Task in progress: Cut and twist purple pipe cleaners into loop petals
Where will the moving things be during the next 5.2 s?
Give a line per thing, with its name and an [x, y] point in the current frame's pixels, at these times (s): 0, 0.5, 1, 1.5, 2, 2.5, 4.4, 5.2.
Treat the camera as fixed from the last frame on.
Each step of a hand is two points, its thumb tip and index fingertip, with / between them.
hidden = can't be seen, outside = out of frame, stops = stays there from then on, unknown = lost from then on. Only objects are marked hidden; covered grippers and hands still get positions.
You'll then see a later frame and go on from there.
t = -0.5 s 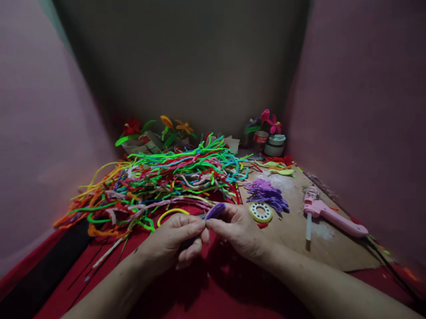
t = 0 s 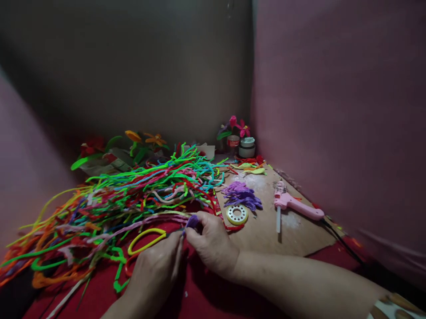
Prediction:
dark purple pipe cleaner petal: [190, 223] [191, 218] [193, 217] [195, 216] [197, 217] [198, 218] [247, 173] [249, 178]
pile of multicolored pipe cleaners: [133, 204] [133, 204] [133, 204] [133, 204] [133, 204] [133, 204] [133, 204] [147, 192]
left hand: [180, 245]/[185, 244] [179, 242]/[183, 234] [176, 240]/[180, 235] [176, 239]/[182, 232] [180, 239]/[181, 251] [183, 242]/[181, 260] [241, 174]/[239, 177] [182, 180]/[176, 163]
right hand: [190, 229]/[189, 234] [191, 224]/[191, 228] [190, 224]/[192, 226] [189, 221]/[194, 224] [186, 224]/[192, 226] [181, 229]/[187, 231] [175, 282]/[168, 283] [173, 282]/[165, 283]

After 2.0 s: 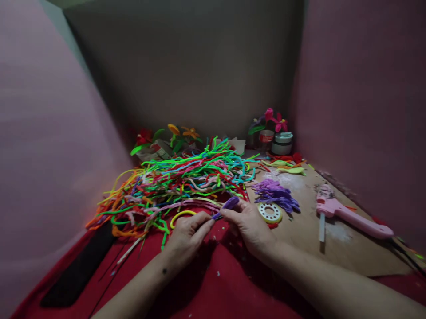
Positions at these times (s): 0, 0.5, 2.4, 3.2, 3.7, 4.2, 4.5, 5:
dark purple pipe cleaner petal: [228, 206] [228, 208] [281, 170] [283, 175] stops
pile of multicolored pipe cleaners: [180, 183] [180, 183] [180, 183] [184, 178] [179, 181] [176, 187] [171, 187] [170, 188]
left hand: [214, 223]/[213, 233] [217, 226]/[214, 241] [273, 170]/[272, 173] [213, 171]/[208, 154] [205, 183]/[212, 170] [210, 194]/[209, 173] [216, 197]/[211, 174] [214, 195]/[208, 172]
right hand: [220, 210]/[224, 213] [215, 214]/[220, 217] [209, 258]/[202, 258] [207, 258]/[199, 257] [202, 262]/[198, 260] [210, 221]/[203, 227] [224, 135]/[222, 135] [222, 138]/[225, 136]

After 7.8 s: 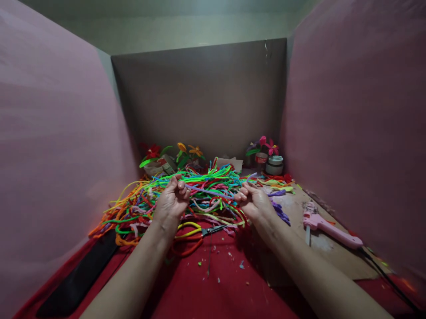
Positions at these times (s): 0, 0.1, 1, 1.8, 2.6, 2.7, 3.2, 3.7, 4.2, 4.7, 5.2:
light purple pipe cleaner: [212, 192] [212, 192] [217, 201] [213, 198] [210, 194] [209, 194] [205, 193] [209, 197] [211, 198] [208, 204] [204, 206]
left hand: [178, 176]/[180, 176] [175, 176]/[178, 173] [222, 203]/[223, 202] [217, 204]/[221, 205] [214, 200]/[216, 201] [214, 199]/[215, 202] [213, 198]/[215, 202] [216, 203]/[218, 208] [217, 202]/[216, 207] [211, 198]/[208, 201] [195, 190]/[193, 190]
right hand: [243, 184]/[250, 185] [242, 183]/[248, 187] [224, 196]/[222, 201] [213, 220]/[216, 229] [217, 208]/[219, 213] [217, 208]/[217, 212] [215, 214]/[211, 218] [214, 222]/[209, 226] [213, 225]/[214, 227] [211, 220]/[217, 226] [214, 224]/[216, 227]

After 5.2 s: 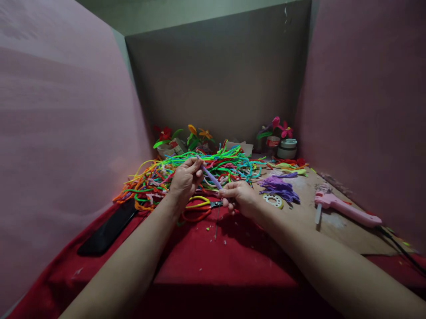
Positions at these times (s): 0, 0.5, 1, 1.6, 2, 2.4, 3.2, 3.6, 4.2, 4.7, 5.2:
light purple pipe cleaner: [211, 176] [221, 165] [217, 169] [216, 171] [221, 169] [218, 166] [214, 190] [216, 188] [219, 178] [213, 182] [214, 192]
left hand: [202, 161]/[200, 162] [196, 165]/[195, 164] [224, 175]/[223, 177] [223, 175]/[223, 180] [224, 174]/[221, 178] [225, 177]/[226, 177] [221, 188]/[214, 189] [215, 179]/[216, 178] [220, 180]/[216, 188] [214, 181]/[213, 189] [215, 186]/[212, 194]
right hand: [219, 193]/[222, 196] [226, 181]/[225, 184] [221, 186]/[223, 190] [223, 183]/[223, 186] [226, 181]/[226, 185] [227, 180]/[227, 184] [222, 187]/[224, 195] [221, 183]/[222, 191] [221, 183]/[222, 192] [215, 189]/[216, 196] [218, 190]/[215, 188]

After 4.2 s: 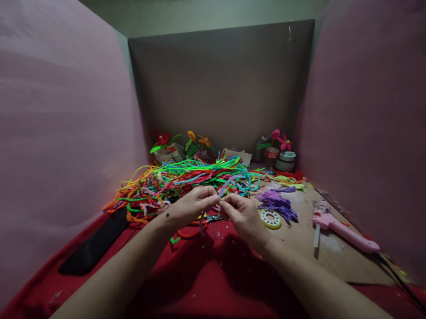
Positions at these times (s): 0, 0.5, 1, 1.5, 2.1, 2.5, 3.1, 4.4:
light purple pipe cleaner: [219, 195] [212, 199] [214, 210] [216, 222] [217, 224] [217, 230] [220, 211] [223, 208]
left hand: [220, 198]/[215, 205] [214, 198]/[212, 206] [215, 204]/[211, 212] [215, 205]/[213, 211] [217, 205]/[214, 210] [221, 203]/[217, 207] [226, 214]/[218, 225] [225, 210]/[225, 214]
right hand: [222, 202]/[222, 211] [214, 207]/[215, 214] [217, 208]/[214, 205] [213, 210]/[212, 219] [214, 212]/[214, 219] [215, 214]/[219, 218] [223, 204]/[227, 208] [221, 202]/[219, 203]

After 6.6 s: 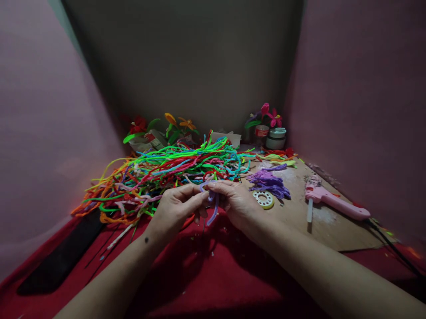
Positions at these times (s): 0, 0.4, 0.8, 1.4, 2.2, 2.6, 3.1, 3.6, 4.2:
light purple pipe cleaner: [211, 194] [210, 194] [215, 194] [214, 193] [201, 181] [201, 182] [202, 183] [210, 183] [211, 189]
left hand: [209, 195]/[209, 203] [210, 199]/[204, 203] [213, 202]/[210, 200] [209, 208]/[214, 205] [199, 186]/[199, 193] [206, 192]/[201, 200] [206, 197]/[204, 203] [209, 197]/[208, 202] [206, 192]/[207, 192]
right hand: [210, 187]/[207, 187] [208, 189]/[205, 190] [212, 185]/[211, 186] [215, 182]/[213, 180] [203, 201]/[205, 203] [208, 184]/[212, 189] [204, 190]/[209, 197] [205, 190]/[206, 194] [205, 192]/[209, 189]

